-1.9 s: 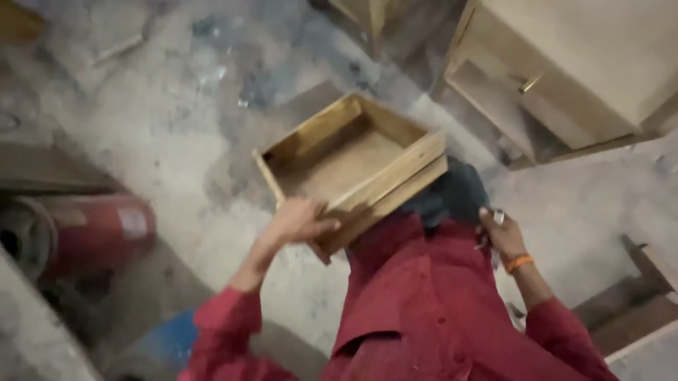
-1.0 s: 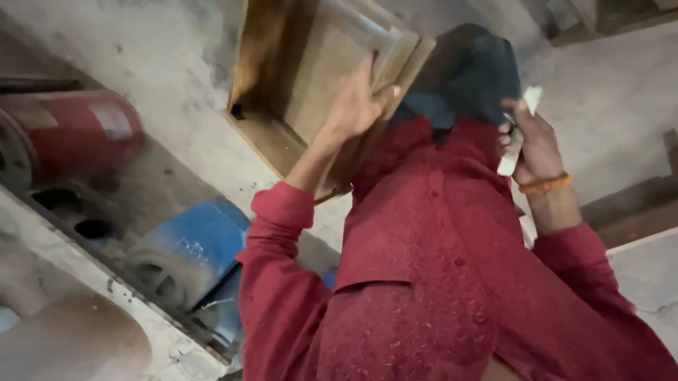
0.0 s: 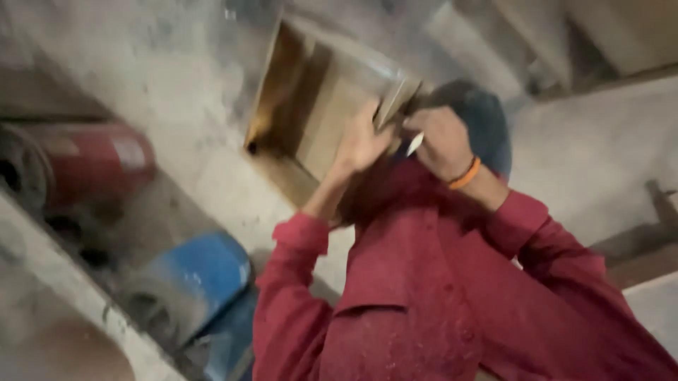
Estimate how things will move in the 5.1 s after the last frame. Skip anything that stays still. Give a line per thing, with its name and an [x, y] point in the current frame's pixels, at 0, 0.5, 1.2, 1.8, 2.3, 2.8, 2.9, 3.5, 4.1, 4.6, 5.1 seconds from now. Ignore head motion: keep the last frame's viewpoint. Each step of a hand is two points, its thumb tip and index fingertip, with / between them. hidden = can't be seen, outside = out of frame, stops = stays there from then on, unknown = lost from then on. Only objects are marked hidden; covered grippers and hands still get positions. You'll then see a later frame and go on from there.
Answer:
wooden drawer: [323, 114] [321, 118] [321, 127] [317, 128] [318, 123] [318, 122] [317, 119] stops
metal T-bar drawer handle with screw: [415, 142] [422, 135] [439, 118] [436, 118] [432, 116] [439, 114] [436, 117] [431, 114] [426, 110] [432, 110] [442, 106]
left hand: [396, 123]/[388, 101] [388, 133]/[393, 109] [403, 120]/[399, 81] [404, 119]/[414, 97] [403, 112]/[412, 96] [402, 118]/[416, 100] [404, 116]/[417, 102] [407, 112]/[415, 86] [401, 111]/[387, 96] [398, 128]/[390, 94] [406, 126]/[397, 92]
right hand: [418, 123]/[414, 117] [422, 127]/[412, 116] [432, 104]/[430, 91] [424, 108]/[427, 98] [441, 122]/[433, 101] [455, 112]/[464, 87] [435, 137]/[432, 108] [434, 125]/[429, 103] [436, 120]/[439, 97] [440, 99]/[457, 79] [441, 103]/[446, 106]

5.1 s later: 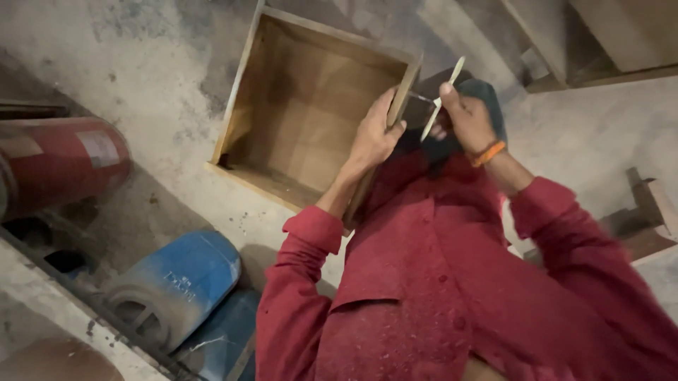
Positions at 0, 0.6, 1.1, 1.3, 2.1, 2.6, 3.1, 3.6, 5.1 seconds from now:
wooden drawer: [310, 114] [317, 111] [316, 115] [311, 120] [305, 131] [310, 127] [309, 114] [309, 120] [304, 121]
metal T-bar drawer handle with screw: [441, 102] [441, 102] [428, 104] [429, 104] [427, 111] [427, 107] [432, 96] [430, 106] [427, 105]
right hand: [440, 99]/[444, 101] [437, 123]/[449, 84] [438, 103]/[449, 75] [421, 130]/[434, 93] [428, 106]/[437, 99] [424, 125]/[439, 84] [457, 80]/[438, 102] [418, 125]/[431, 95] [419, 126]/[432, 92]

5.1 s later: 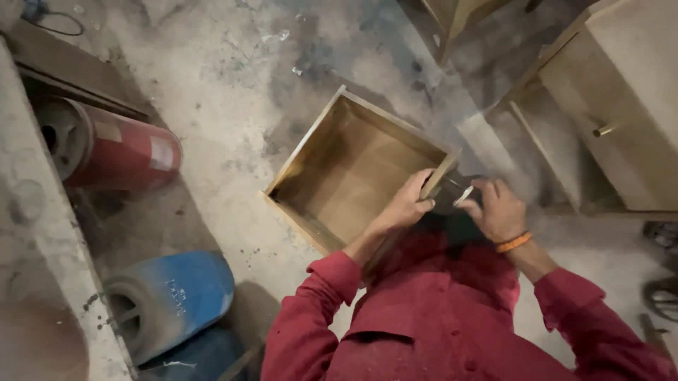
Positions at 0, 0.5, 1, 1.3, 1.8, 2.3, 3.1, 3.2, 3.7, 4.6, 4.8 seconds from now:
metal T-bar drawer handle with screw: [465, 194] [461, 190] [460, 187] [457, 181] [461, 192] [461, 187] [462, 188] [460, 189] [467, 187] [453, 184] [457, 185]
left hand: [433, 203]/[435, 171] [429, 203]/[433, 172] [426, 201]/[430, 171] [424, 197]/[427, 168] [429, 202]/[431, 172] [430, 198]/[430, 169] [429, 200]/[432, 171] [429, 202]/[432, 172] [432, 200]/[434, 172] [425, 198]/[426, 161] [426, 195]/[428, 159]
right hand: [454, 208]/[471, 184] [476, 200]/[468, 173] [460, 188]/[465, 174] [476, 182]/[489, 160] [479, 170]/[466, 190] [473, 175]/[456, 189] [476, 177]/[463, 202] [479, 181]/[487, 175] [472, 184]/[464, 204] [455, 189]/[468, 167] [468, 169]/[453, 186]

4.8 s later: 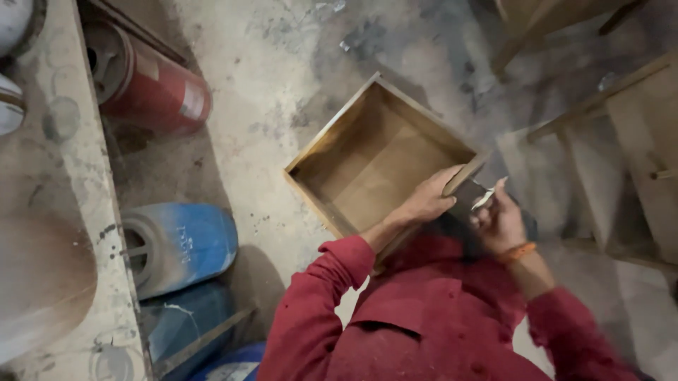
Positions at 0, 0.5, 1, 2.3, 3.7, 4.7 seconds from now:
metal T-bar drawer handle with screw: [486, 197] [490, 190] [492, 193] [488, 193] [488, 189] [491, 184]
right hand: [502, 184]/[482, 197] [484, 193]/[498, 187] [485, 204]/[502, 183] [491, 192]/[495, 188] [507, 182]/[488, 186] [482, 193]/[494, 179]

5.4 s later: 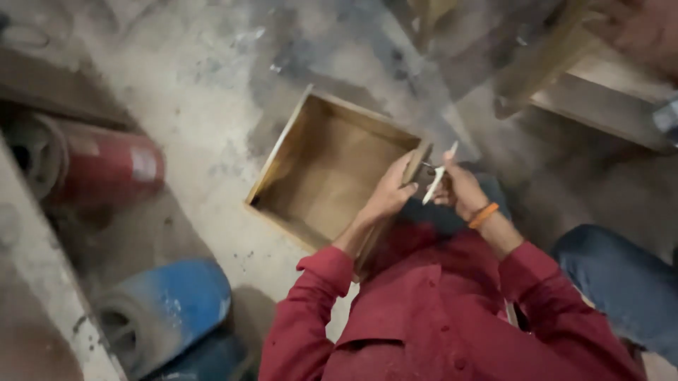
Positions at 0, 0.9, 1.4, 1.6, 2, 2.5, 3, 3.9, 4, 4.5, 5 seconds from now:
left hand: [416, 187]/[419, 151] [413, 189]/[412, 152] [411, 189]/[416, 152] [416, 190]/[413, 157] [414, 190]/[418, 156] [423, 194]/[428, 165] [415, 188]/[418, 156] stops
right hand: [440, 171]/[441, 167] [453, 166]/[460, 154] [445, 164]/[436, 176] [438, 178]/[438, 173] [452, 176]/[438, 184] [442, 188]/[450, 172] [450, 165]/[437, 175] [439, 178]/[441, 164] [443, 183]/[447, 169] [438, 180]/[441, 164] [432, 195]/[429, 203]

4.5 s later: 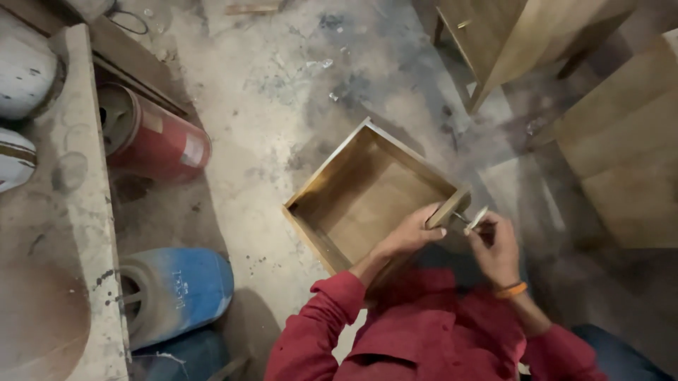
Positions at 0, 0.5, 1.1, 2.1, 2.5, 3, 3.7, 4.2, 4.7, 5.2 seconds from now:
left hand: [444, 233]/[451, 204] [448, 230]/[451, 201] [445, 229]/[452, 201] [447, 230]/[448, 203] [446, 231]/[447, 204] [449, 231]/[450, 204] [447, 227]/[452, 200] [446, 231]/[450, 203] [443, 222]/[441, 194] [448, 225]/[451, 196]
right hand: [471, 230]/[477, 216] [461, 243]/[455, 251] [494, 206]/[485, 209] [471, 234]/[455, 243] [490, 205]/[488, 197] [465, 241]/[471, 239] [487, 216]/[466, 226] [476, 230]/[477, 219] [466, 230]/[460, 240] [466, 234]/[469, 230]

